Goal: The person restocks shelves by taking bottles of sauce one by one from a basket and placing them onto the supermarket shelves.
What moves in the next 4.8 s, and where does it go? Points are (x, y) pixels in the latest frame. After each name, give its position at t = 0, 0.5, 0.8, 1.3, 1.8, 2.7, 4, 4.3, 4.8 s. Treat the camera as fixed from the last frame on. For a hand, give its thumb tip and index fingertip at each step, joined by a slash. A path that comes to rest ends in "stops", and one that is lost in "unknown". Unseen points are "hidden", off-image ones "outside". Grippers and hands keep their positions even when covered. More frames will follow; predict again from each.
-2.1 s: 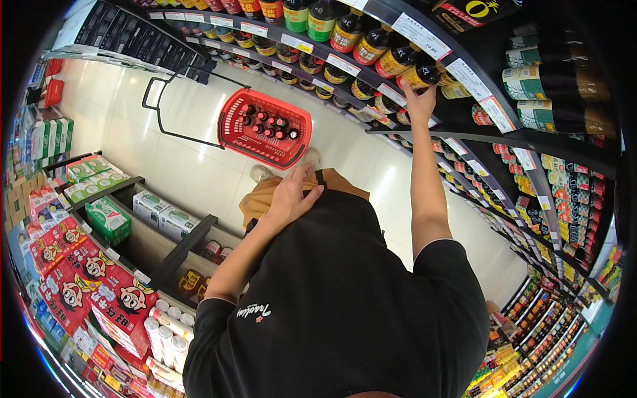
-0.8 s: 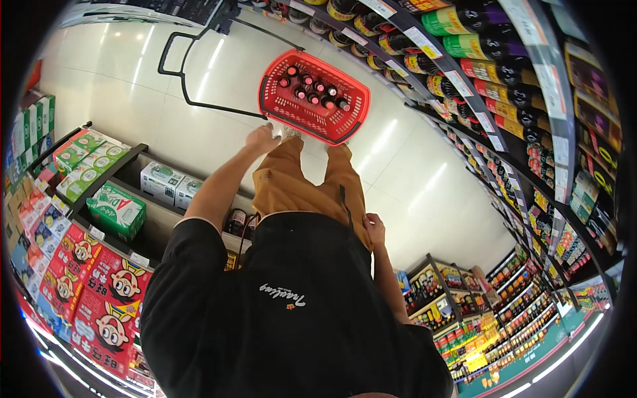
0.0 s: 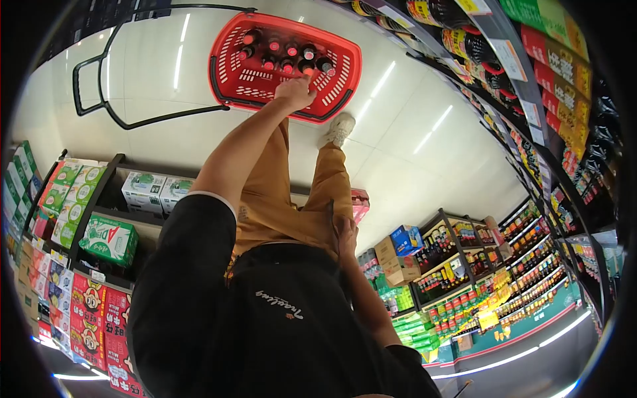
soy sauce bottle with yellow label and green checked neck: (325, 66) (325, 66) (326, 64) (330, 96) (415, 226) (479, 300) (531, 248) (530, 256) (512, 270)
left hand: (315, 91)/(305, 83) (334, 74)/(320, 68) (334, 71)/(325, 70) (327, 102)/(314, 103) (380, 272)/(376, 261) (533, 352)/(527, 341) (564, 268)/(560, 257) (567, 273)/(561, 263) (546, 281)/(540, 273)
right hand: (333, 227)/(342, 217) (348, 200)/(359, 181) (356, 196)/(368, 179) (359, 199)/(371, 183) (444, 203)/(427, 187) (480, 295)/(464, 286) (514, 263)/(529, 236) (513, 271)/(520, 247) (502, 290)/(500, 268)

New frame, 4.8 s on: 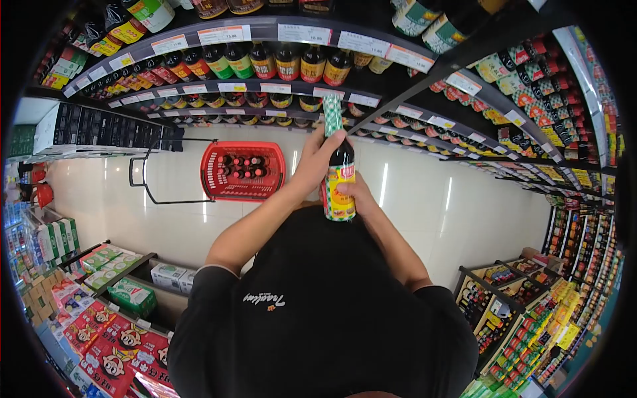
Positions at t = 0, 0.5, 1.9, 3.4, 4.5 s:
soy sauce bottle with yellow label and green checked neck: (339, 169) (301, 183) (417, 218) (393, 230) (347, 282)
left hand: (341, 133)/(345, 140) (300, 163)/(300, 163) (407, 194)/(412, 202) (379, 255)/(371, 235) (316, 284)/(336, 286)
right hand: (338, 187)/(325, 176) (305, 201)/(296, 191) (440, 206)/(405, 222) (397, 244)/(380, 227) (400, 264)/(359, 261)

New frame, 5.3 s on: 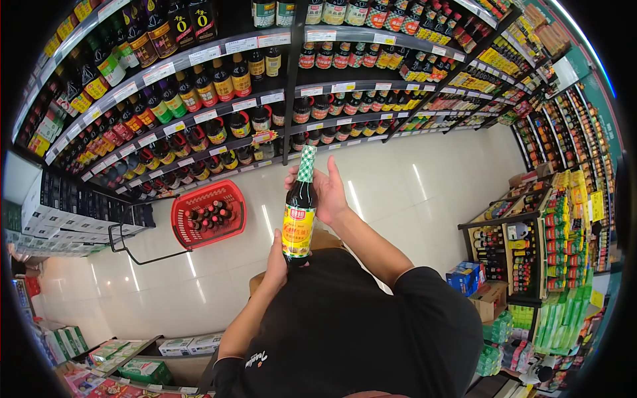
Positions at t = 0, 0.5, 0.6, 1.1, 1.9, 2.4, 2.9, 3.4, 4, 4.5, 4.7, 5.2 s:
soy sauce bottle with yellow label and green checked neck: (300, 209) (301, 213) (303, 213) (305, 213) (344, 190) (399, 127) (378, 76) (377, 72) (382, 72) stops
left hand: (275, 230)/(304, 236) (277, 234)/(303, 239) (279, 234)/(306, 239) (276, 241)/(301, 244) (345, 206)/(336, 203) (426, 131)/(420, 112) (409, 77)/(400, 63) (407, 73)/(394, 59) (411, 72)/(396, 58) (404, 75)/(393, 64) stops
right hand: (334, 157)/(292, 170) (335, 161)/(294, 176) (335, 162)/(295, 176) (327, 165)/(286, 182) (361, 149)/(359, 153) (428, 110)/(423, 105) (462, 129)/(458, 128) (451, 123)/(448, 124) (451, 120)/(447, 122) (452, 127)/(449, 128) (447, 133)/(445, 134) (447, 138)/(444, 140)

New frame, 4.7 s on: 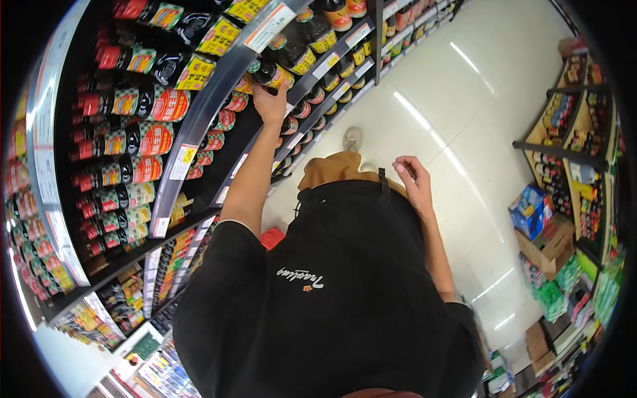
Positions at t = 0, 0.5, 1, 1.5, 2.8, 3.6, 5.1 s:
red shopping basket with black pull handle: (272, 239) (272, 239) (272, 239) (272, 239) (272, 239) (272, 239) (227, 305)
left hand: (287, 82)/(264, 78) (285, 83)/(263, 81) (286, 88)/(262, 83) (297, 203)/(286, 197) (274, 331)/(272, 327) (228, 321)/(233, 319) (209, 307)/(212, 306)
right hand: (399, 166)/(398, 162) (406, 166)/(405, 163) (406, 168)/(405, 166) (420, 211)/(421, 216) (288, 324)/(286, 320) (237, 280)/(241, 279) (297, 323)/(300, 321)

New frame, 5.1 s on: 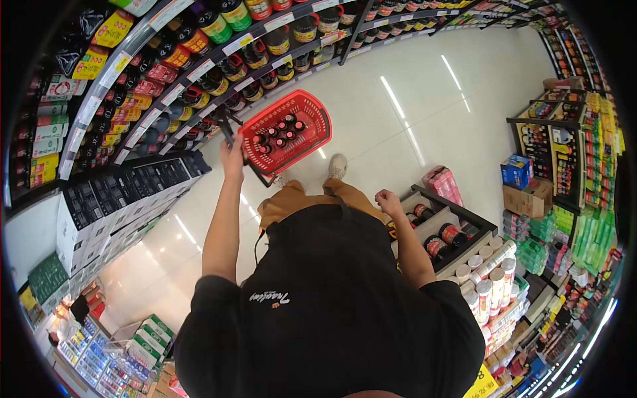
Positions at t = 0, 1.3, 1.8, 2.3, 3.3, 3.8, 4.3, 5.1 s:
red shopping basket with black pull handle: (285, 132) (343, 100) (356, 86) (360, 83) (358, 82) (351, 86) stops
soy sauce bottle with yellow label and green checked neck: (300, 125) (300, 125) (300, 125) (300, 125) (300, 125) (300, 125) (300, 125) (347, 78)
left hand: (236, 135)/(239, 139) (349, 57)/(356, 70) (362, 43)/(364, 59) (374, 46)/(375, 62) (341, 79)/(325, 93) (311, 114)/(310, 123) (416, 114)/(412, 120) (416, 114)/(415, 119)
right hand: (377, 198)/(378, 198) (428, 208)/(425, 211) (451, 169)/(448, 171) (494, 119)/(491, 120) (473, 65)/(470, 66) (466, 73)/(465, 75) (418, 50)/(418, 52) (353, 81)/(351, 75)

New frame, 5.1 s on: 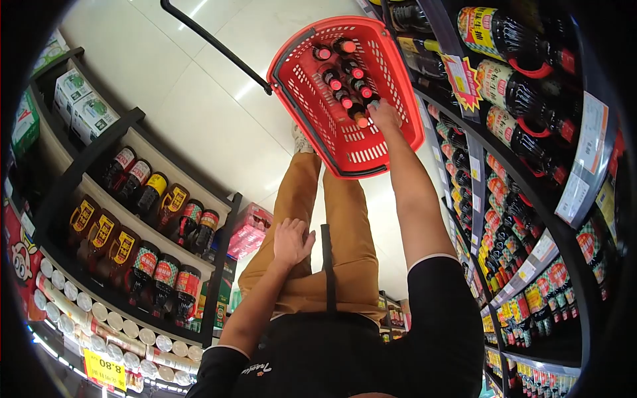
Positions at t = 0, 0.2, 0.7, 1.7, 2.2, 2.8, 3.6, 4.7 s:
soy sauce bottle with yellow label and green checked neck: (373, 101) (378, 109) (404, 213) outside (454, 395) (430, 391) outside (505, 344)
left hand: (312, 233)/(304, 232) (307, 229)/(300, 220) (311, 224)/(302, 215) outside (444, 385)/(438, 386) (423, 382)/(416, 383) (383, 391)/(384, 390) (494, 342)/(512, 340)
right hand: (370, 105)/(382, 102) (378, 118)/(385, 116) (426, 241)/(422, 233) outside (489, 396)/(483, 395) (459, 393)/(451, 393) outside (483, 376)/(487, 371)

